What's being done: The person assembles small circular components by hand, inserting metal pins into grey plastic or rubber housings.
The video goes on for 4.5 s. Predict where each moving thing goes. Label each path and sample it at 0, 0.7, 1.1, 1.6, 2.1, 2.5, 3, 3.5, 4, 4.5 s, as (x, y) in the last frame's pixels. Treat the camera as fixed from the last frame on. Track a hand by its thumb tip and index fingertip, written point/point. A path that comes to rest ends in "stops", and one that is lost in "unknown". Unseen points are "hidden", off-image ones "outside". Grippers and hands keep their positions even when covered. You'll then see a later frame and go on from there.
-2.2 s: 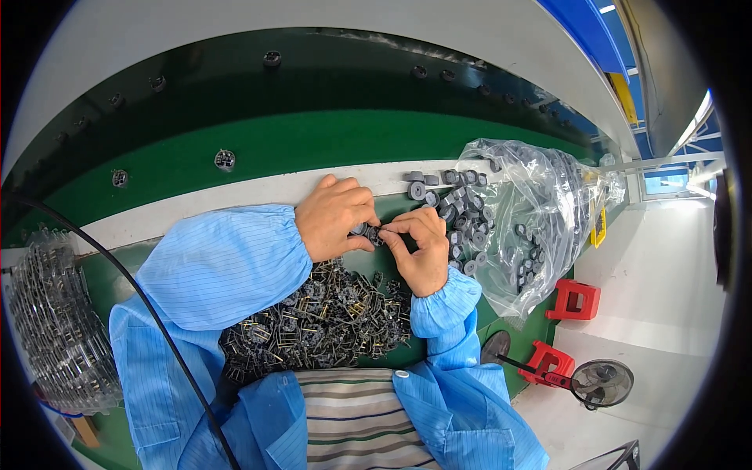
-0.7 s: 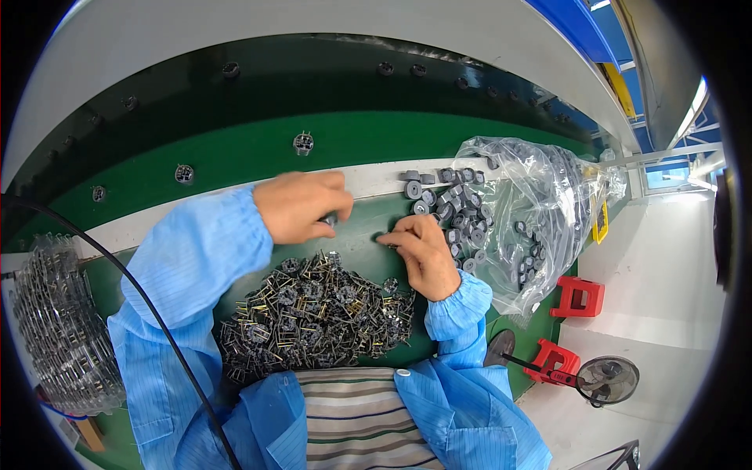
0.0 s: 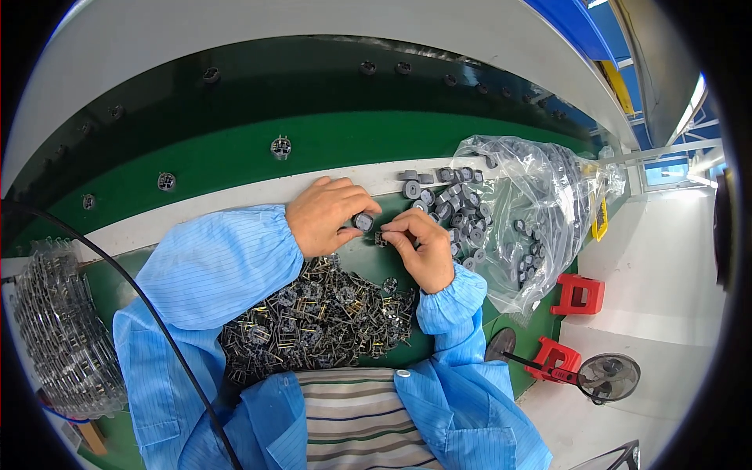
grey round housing: (363, 221) (358, 222) (315, 151) (191, 168) stops
grey round housing: (411, 189) (411, 189) (405, 189) (369, 211) (370, 221) (370, 229) (366, 229) (340, 163) (249, 159) (249, 159)
grey round housing: hidden hidden hidden (350, 205) (351, 215) (352, 225) (351, 227) (321, 226) (340, 227) (365, 227)
black insert with metal pins: (380, 239) (359, 222) (315, 148) (191, 167) stops
black insert with metal pins: hidden hidden hidden hidden (390, 250) (385, 236) (367, 228) (340, 161) (250, 157) (250, 157)
black insert with metal pins: hidden hidden hidden hidden hidden hidden hidden hidden (359, 280) (383, 243)
left hand: (354, 241)/(370, 212) (359, 239)/(360, 217) (321, 166)/(318, 144) (358, 228)/(361, 201) (358, 234)/(365, 208) (361, 245)/(369, 221) (361, 245)/(367, 223) (339, 177)/(338, 162) (323, 234)/(326, 207) (359, 243)/(365, 214)
right hand: (384, 238)/(388, 232) (371, 224)/(375, 218) (403, 194)/(412, 171) (410, 232)/(409, 222) (393, 247)/(395, 239) (390, 236)/(393, 230) (372, 227)/(379, 224) (367, 282)/(367, 267) (368, 285)/(368, 278) (394, 244)/(396, 237)

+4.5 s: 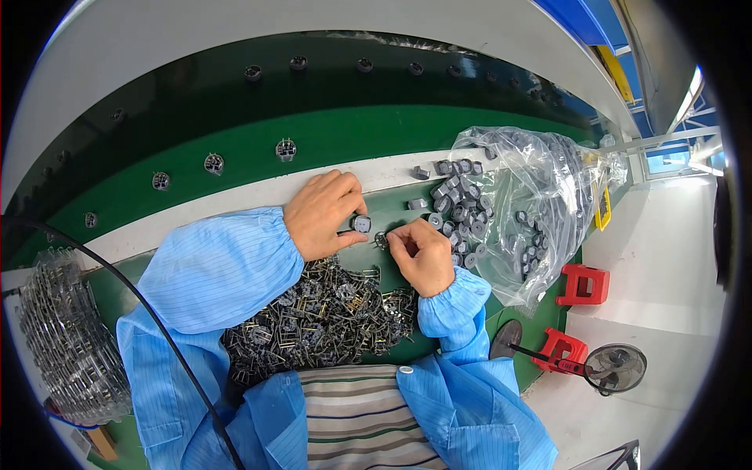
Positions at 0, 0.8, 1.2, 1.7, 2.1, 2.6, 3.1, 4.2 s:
grey round housing: (362, 223) (362, 225) (357, 225) (360, 196) (311, 144) stops
grey round housing: (417, 204) (417, 204) (419, 205) (421, 205) (370, 217) (361, 217) stops
black insert with metal pins: (382, 239) (381, 244) (355, 223) (362, 194) (210, 164) stops
left hand: (358, 239)/(363, 210) (359, 239)/(359, 215) (358, 240)/(358, 216) (350, 207)/(350, 185) (350, 207)/(360, 177) (355, 236)/(364, 212) (355, 237)/(362, 208) (356, 229)/(358, 202)
right hand: (394, 239)/(395, 232) (392, 243)/(388, 232) (373, 224)/(377, 217) (418, 213)/(423, 196) (371, 224)/(377, 213) (410, 332)/(404, 275) (398, 248)/(386, 218) (390, 219)/(389, 209)

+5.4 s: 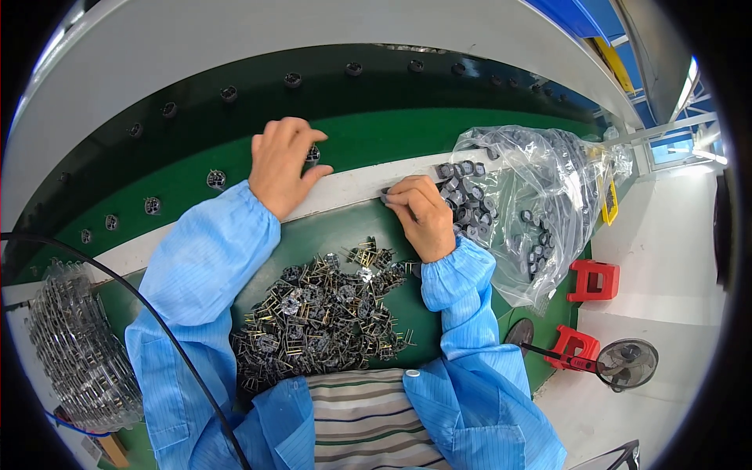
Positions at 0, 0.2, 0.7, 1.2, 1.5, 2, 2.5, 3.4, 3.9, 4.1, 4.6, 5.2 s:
grey round housing: (311, 154) (209, 186) stops
grey round housing: (387, 195) (367, 212) (368, 218) (360, 216) (362, 223) (360, 222) (323, 159) (301, 162) (282, 166) stops
grey round housing: hidden hidden hidden hidden hidden hidden hidden hidden hidden (386, 209) (380, 213) (367, 224)
grey round housing: hidden hidden hidden (419, 273) (419, 273) (419, 273) (419, 273) (419, 273) (407, 237) (370, 222) (356, 211) (355, 222)
black insert with metal pins: (311, 152) (209, 184) stops
black insert with metal pins: hidden hidden (379, 242) (394, 219) (367, 222) (359, 221) (323, 156) (299, 160) (283, 163) stops
black insert with metal pins: hidden hidden hidden hidden hidden hidden (377, 230) (447, 279) (423, 246) (392, 226) (399, 218) (371, 224)
left hand: (318, 167)/(317, 136) (361, 222)/(375, 193) (363, 232)/(377, 205) (358, 235)/(360, 206) (359, 241)/(361, 213) (359, 239)/(360, 214) (319, 171)/(313, 153) (300, 172)/(300, 160) (365, 265)/(375, 262) (368, 241)/(371, 211) (370, 232)/(371, 198) (369, 240)/(371, 215)
right hand: (391, 205)/(395, 198) (377, 226)/(378, 219) (382, 257)/(383, 247) (400, 219)/(406, 208) (372, 224)/(378, 215) (372, 225)/(381, 215) (387, 231)/(396, 228) (451, 276)/(452, 270) (423, 240)/(425, 232) (390, 225)/(390, 214) (407, 220)/(414, 216) (385, 221)/(387, 214)

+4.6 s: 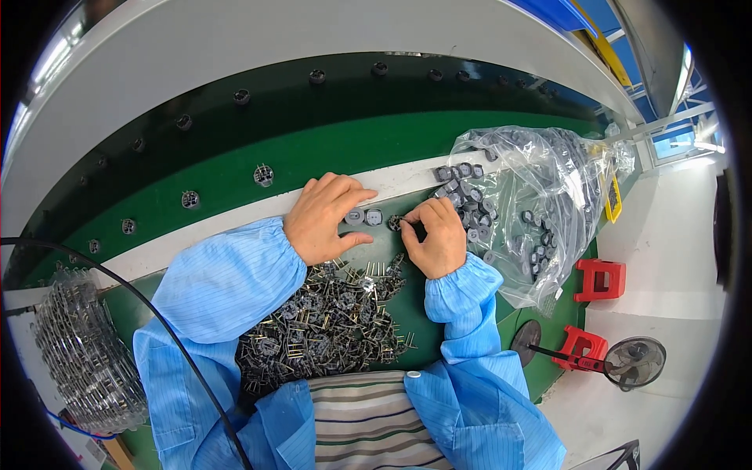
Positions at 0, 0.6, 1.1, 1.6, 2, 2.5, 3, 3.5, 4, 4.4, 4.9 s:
grey round housing: (374, 217) (362, 228) (363, 230) (365, 225) (301, 156) (288, 161) stops
grey round housing: (355, 216) (354, 227) (357, 225) (343, 228) (332, 230) (351, 227) (350, 255) (358, 223) (358, 229) (358, 228) (305, 161)
black insert with metal pins: (395, 222) (366, 228) (366, 230) (365, 223) (301, 154) (288, 159) stops
black insert with metal pins: hidden hidden hidden hidden (381, 236) (386, 235) (386, 230) (372, 229) (358, 228) (357, 227) (304, 159)
left hand: (369, 237)/(370, 203) (369, 244)/(370, 220) (369, 243)/(368, 221) (370, 239)/(371, 219) (308, 169)/(300, 139) (352, 249)/(356, 234) (346, 257)/(361, 251) (357, 240)/(358, 211) (362, 244)/(358, 222) (364, 244)/(360, 222) (316, 173)/(310, 154)
right hand: (407, 224)/(413, 220) (384, 225)/(386, 219) (379, 225)/(380, 218) (399, 237)/(400, 221) (395, 240)/(394, 226) (394, 240)/(387, 230) (388, 231)/(393, 223) (380, 229)/(387, 219) (369, 225)/(374, 221) (370, 224)/(374, 220) (433, 202)/(445, 181)

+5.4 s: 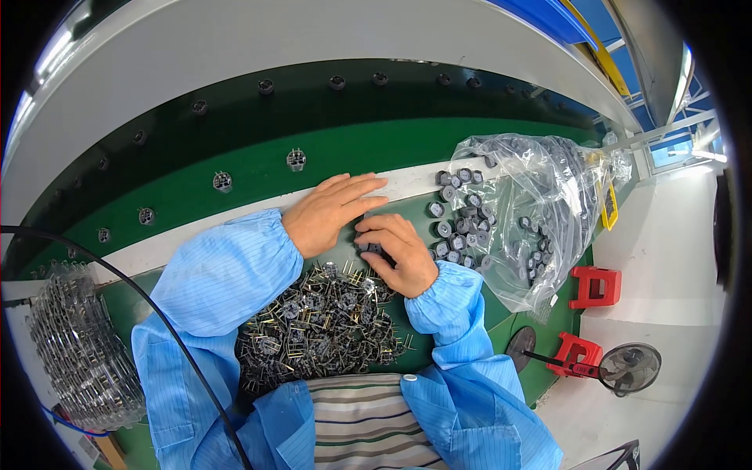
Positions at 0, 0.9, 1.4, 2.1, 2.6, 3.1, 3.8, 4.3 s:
grey round housing: hidden (372, 224) (362, 222) (365, 235) (364, 231) (365, 233) (298, 155) (290, 159)
grey round housing: hidden (352, 216) (350, 224) (347, 235) (351, 232) (351, 232) (320, 237) (356, 228)
black insert with metal pins: hidden hidden (380, 253) (400, 239) (367, 230) (366, 232) (298, 153) (290, 157)
left hand: (341, 217)/(386, 197) (362, 223)/(367, 216) (360, 237)/(370, 216) (362, 251)/(364, 228) (367, 250)/(367, 226) (367, 251)/(367, 229) (301, 160)/(298, 135) (357, 237)/(365, 227)
right hand: (368, 259)/(361, 240) (392, 266)/(386, 251) (389, 253)/(389, 244) (401, 237)/(400, 225) (376, 230)/(380, 223) (373, 232)/(379, 227) (382, 250)/(384, 243) (381, 238)/(385, 232)

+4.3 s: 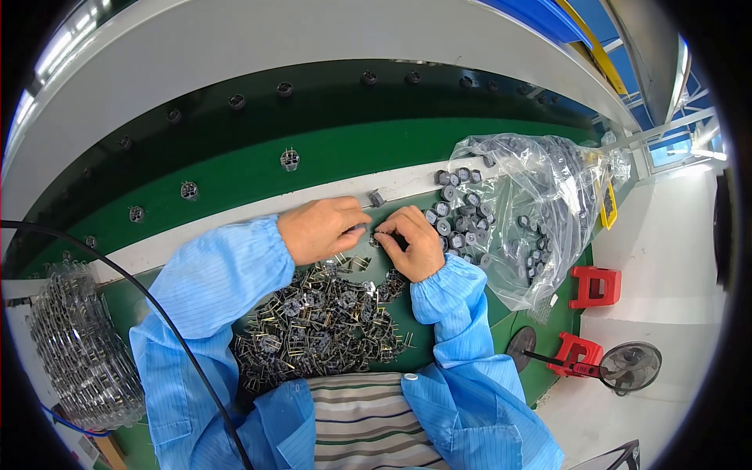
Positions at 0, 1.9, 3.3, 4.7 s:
grey round housing: (356, 227) (311, 168) (274, 172) (274, 172)
grey round housing: (376, 199) (374, 202) (361, 230) (315, 165)
black insert with metal pins: (375, 240) (311, 165) (274, 170) (274, 170)
black insert with metal pins: hidden hidden (372, 245) (315, 163)
left hand: (357, 236)/(364, 226) (313, 182)/(309, 162) (362, 247)/(361, 223) (317, 182)/(314, 161)
right hand: (381, 237)/(385, 231) (377, 212)/(383, 200) (379, 243)/(384, 237) (408, 219)/(411, 201)

